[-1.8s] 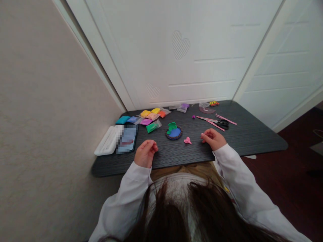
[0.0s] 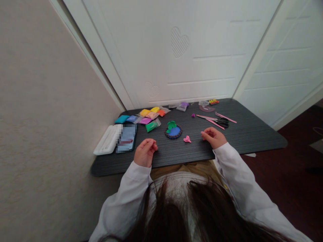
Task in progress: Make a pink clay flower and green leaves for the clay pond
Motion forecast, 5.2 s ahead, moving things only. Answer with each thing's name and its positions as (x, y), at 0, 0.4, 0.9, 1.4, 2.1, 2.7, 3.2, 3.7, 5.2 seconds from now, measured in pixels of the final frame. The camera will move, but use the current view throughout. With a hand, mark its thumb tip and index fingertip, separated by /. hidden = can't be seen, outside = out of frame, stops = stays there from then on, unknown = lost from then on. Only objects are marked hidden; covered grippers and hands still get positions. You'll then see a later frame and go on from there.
right hand: (201, 133)/(204, 135) (202, 134)/(205, 133) (201, 133)/(205, 135) (202, 132)/(206, 138) (202, 134)/(208, 138) (204, 131)/(204, 136) (204, 131)/(202, 134) (203, 132)/(201, 132) (203, 141)/(204, 132)

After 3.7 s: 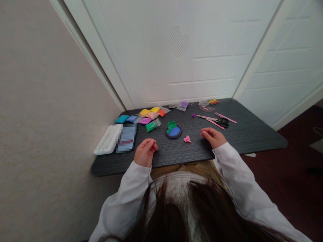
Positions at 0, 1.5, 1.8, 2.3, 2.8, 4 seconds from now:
right hand: (203, 132)/(201, 132) (203, 140)/(204, 132) (203, 142)/(204, 132) stops

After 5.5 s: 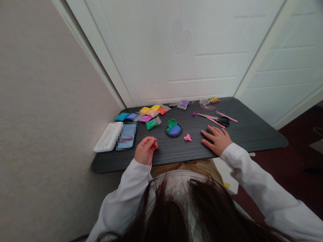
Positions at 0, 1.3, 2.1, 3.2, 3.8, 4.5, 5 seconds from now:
right hand: (204, 141)/(202, 132) (206, 142)/(203, 133) (206, 142)/(202, 133) (207, 141)/(203, 133) (205, 136)/(204, 131) (203, 132)/(203, 132) (197, 132)/(198, 133)

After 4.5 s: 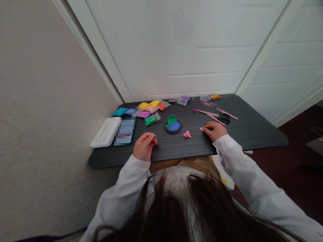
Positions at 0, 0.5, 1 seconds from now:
small pink clay petal: (201, 128) (196, 129) (185, 145)
left hand: (154, 136)/(155, 137) (158, 136)/(159, 137) (183, 152)/(183, 149)
right hand: (203, 128)/(203, 128) (198, 129)/(198, 129) (190, 146)/(190, 144)

